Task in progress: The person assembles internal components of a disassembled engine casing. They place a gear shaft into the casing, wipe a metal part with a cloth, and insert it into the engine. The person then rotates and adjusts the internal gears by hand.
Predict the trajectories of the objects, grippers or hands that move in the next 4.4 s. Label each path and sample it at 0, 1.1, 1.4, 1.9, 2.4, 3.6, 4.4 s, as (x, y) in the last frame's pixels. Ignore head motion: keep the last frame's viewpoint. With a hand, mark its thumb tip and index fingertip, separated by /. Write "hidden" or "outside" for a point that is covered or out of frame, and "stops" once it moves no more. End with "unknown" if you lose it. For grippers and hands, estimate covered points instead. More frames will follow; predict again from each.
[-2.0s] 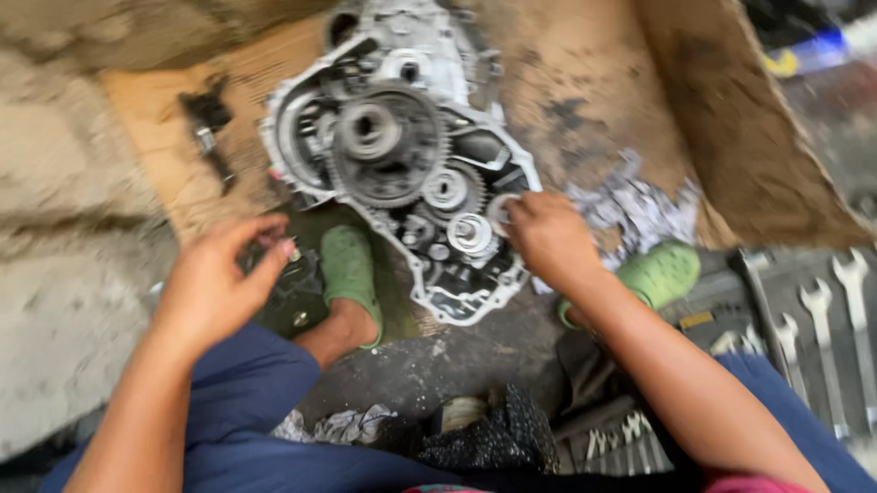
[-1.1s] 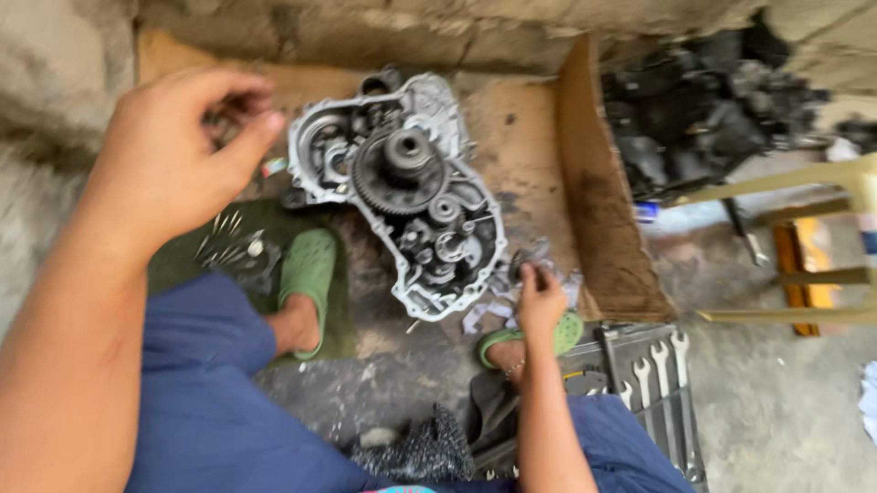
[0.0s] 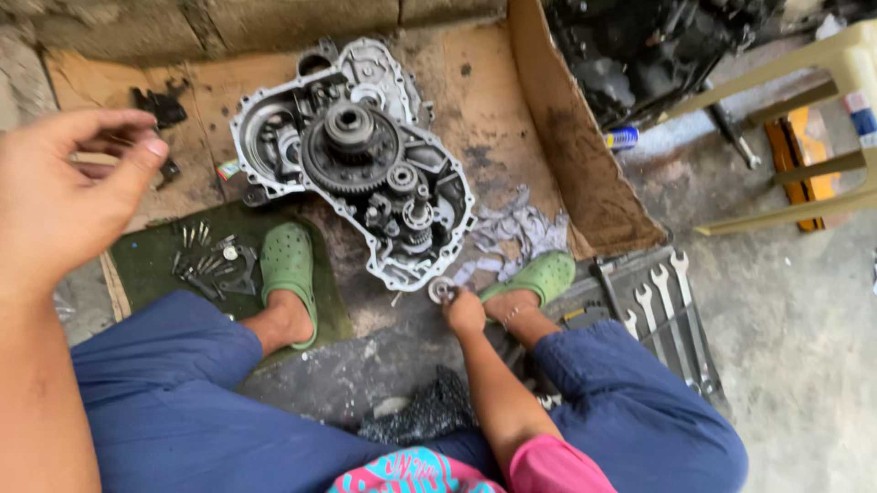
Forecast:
left hand: (156, 150)/(147, 123) (197, 301)/(188, 297) (243, 176)/(236, 165) (149, 248)/(145, 250) (240, 189)/(239, 182) (322, 174)/(304, 188) (308, 181)/(287, 187)
right hand: (440, 291)/(448, 282) (453, 299)/(456, 309) (527, 135)/(532, 149) (398, 133)/(419, 139) (394, 114)/(416, 133) (401, 137)/(407, 139) (462, 157)/(459, 170)

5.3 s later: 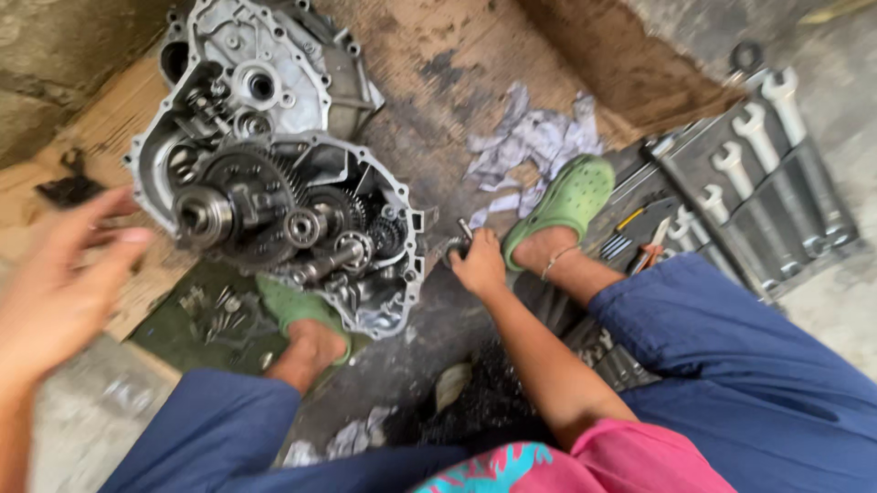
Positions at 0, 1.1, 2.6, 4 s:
steel spur gear: (456, 251) (453, 243) (318, 324) (228, 405)
smooth steel gear shaft: (465, 233) (453, 243) (411, 322) (406, 359)
left hand: (141, 244)/(130, 201) (348, 385)/(293, 294) (272, 323)/(341, 291) (222, 479)/(214, 317)
right hand: (447, 246)/(470, 229) (485, 243)/(450, 222) (423, 344)/(418, 314) (403, 357)/(407, 328)

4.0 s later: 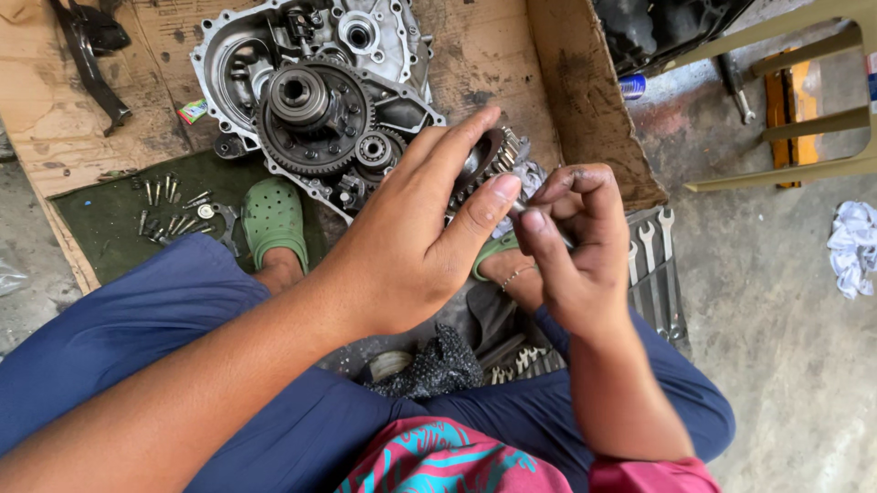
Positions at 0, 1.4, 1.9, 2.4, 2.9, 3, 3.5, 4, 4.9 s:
steel spur gear: (488, 164) (475, 106) (498, 148) (557, 212) (557, 242) (555, 242) (569, 239) (555, 215) (274, 136)
smooth steel gear shaft: (534, 219) (537, 148) (536, 163) (509, 229) (522, 257) (521, 252) (517, 269) (503, 237) hidden
left hand: (498, 194)/(484, 113) (488, 103)/(492, 68) (457, 138)/(495, 77) (522, 215)/(559, 152) (568, 266)/(588, 195) (563, 256)/(580, 200) (543, 245)/(574, 187) (546, 287)/(568, 151) (331, 170)/(274, 40)
right hand: (529, 219)/(554, 192) (536, 169)/(548, 130) (530, 177)/(523, 152) (540, 201)/(513, 186) (541, 198)/(484, 222) (538, 203)/(485, 226) (527, 198)/(500, 210) (531, 189)/(497, 191) (510, 182)/(523, 191)

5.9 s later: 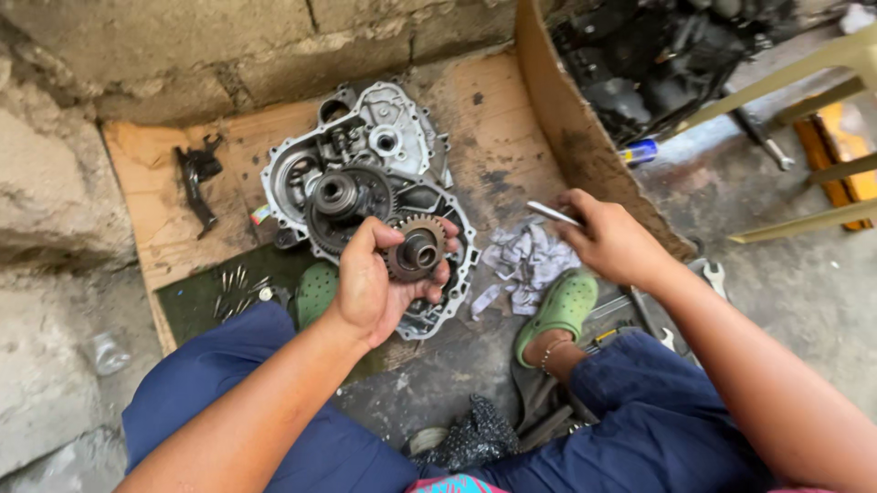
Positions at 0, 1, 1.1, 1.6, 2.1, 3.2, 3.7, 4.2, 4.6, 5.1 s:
steel spur gear: (417, 249) (465, 245) (467, 245) (483, 259) (484, 265) (506, 278) (495, 258) (498, 249) (509, 261) (511, 253)
smooth steel gear shaft: (555, 215) (528, 264) (530, 264) (533, 278) (523, 276) (532, 254) (511, 260) (518, 249) (495, 260) (521, 253)
left hand: (389, 229)/(449, 234) (439, 220)/(477, 215) (440, 218)/(481, 216) (460, 220)/(502, 243) (457, 221)/(514, 248) (494, 235)/(532, 278) (481, 239)/(471, 259) (472, 224)/(461, 269) (484, 236)/(472, 273) (472, 226)/(474, 270)
right hand: (566, 232)/(568, 214) (521, 277)/(535, 263) (522, 273)/(542, 262) (512, 291)/(532, 274) (527, 298)/(542, 277) (549, 240)/(548, 232) (530, 255)/(512, 247) (511, 285)/(526, 225) (530, 262)/(525, 260) (524, 286)/(532, 232)

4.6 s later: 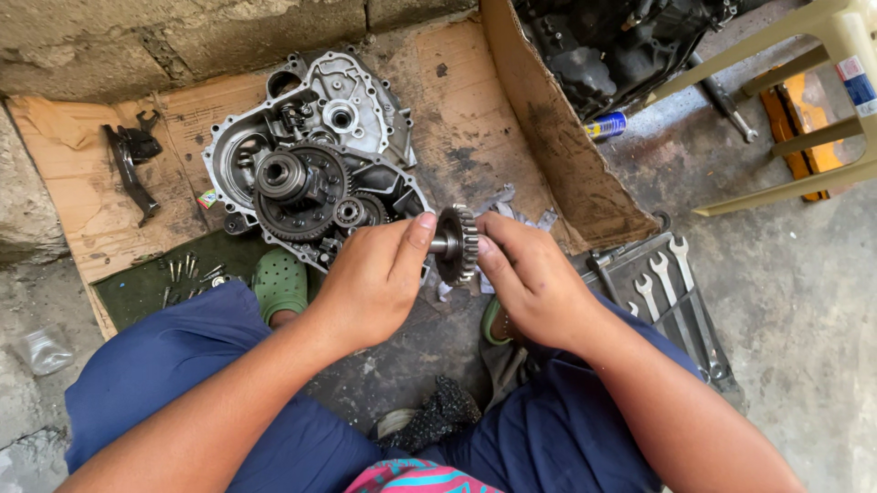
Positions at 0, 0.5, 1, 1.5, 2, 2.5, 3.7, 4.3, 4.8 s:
steel spur gear: (458, 245) (460, 237) (459, 259) (450, 272) (412, 201) (413, 221) (403, 230) hidden hidden
smooth steel gear shaft: (443, 245) (471, 236) (475, 264) (485, 291) (438, 191) (416, 216) (406, 223) hidden hidden
left hand: (428, 219)/(420, 259) (416, 208)/(424, 255) (423, 225)/(427, 268) (433, 231)/(466, 268) (347, 159)/(330, 141) (318, 184)/(301, 158) (347, 211)/(337, 198) (389, 221)/(389, 214) (386, 224)/(371, 217)
right hand: (480, 246)/(475, 243) (474, 271)/(481, 213) (481, 285)/(483, 239) (465, 301)/(466, 258) (425, 215)/(432, 183) (418, 229)/(417, 212) (412, 238)/(411, 225) (390, 224)/(388, 217) (394, 228)/(398, 221)

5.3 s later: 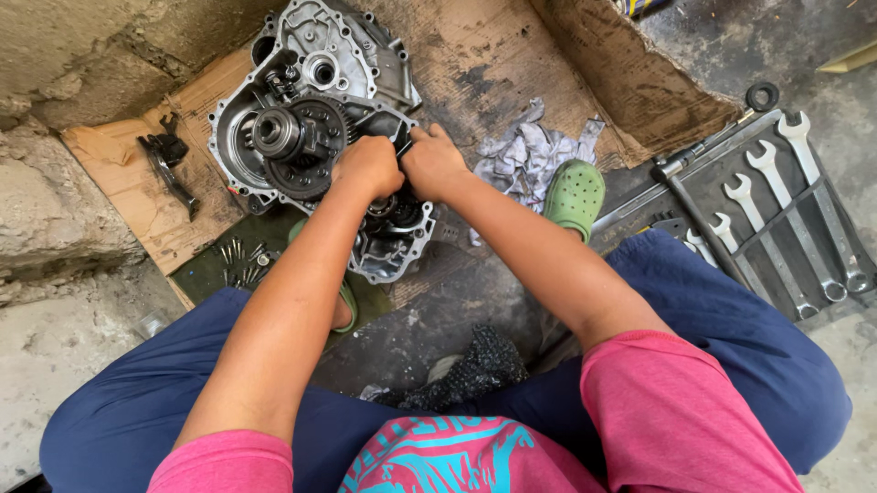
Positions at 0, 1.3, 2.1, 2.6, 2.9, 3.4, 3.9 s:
left hand: (397, 180)/(384, 167) (412, 173)/(404, 160) (412, 174)/(408, 163) (407, 182)/(403, 177) (407, 175)/(406, 168) (335, 219)/(331, 195) (359, 157)/(356, 168)
right hand: (415, 184)/(419, 176) (414, 192)/(419, 167) (421, 130)/(426, 138) (424, 137)/(424, 141) (424, 148)/(437, 130) (432, 192)/(430, 183) (432, 129)/(432, 119)

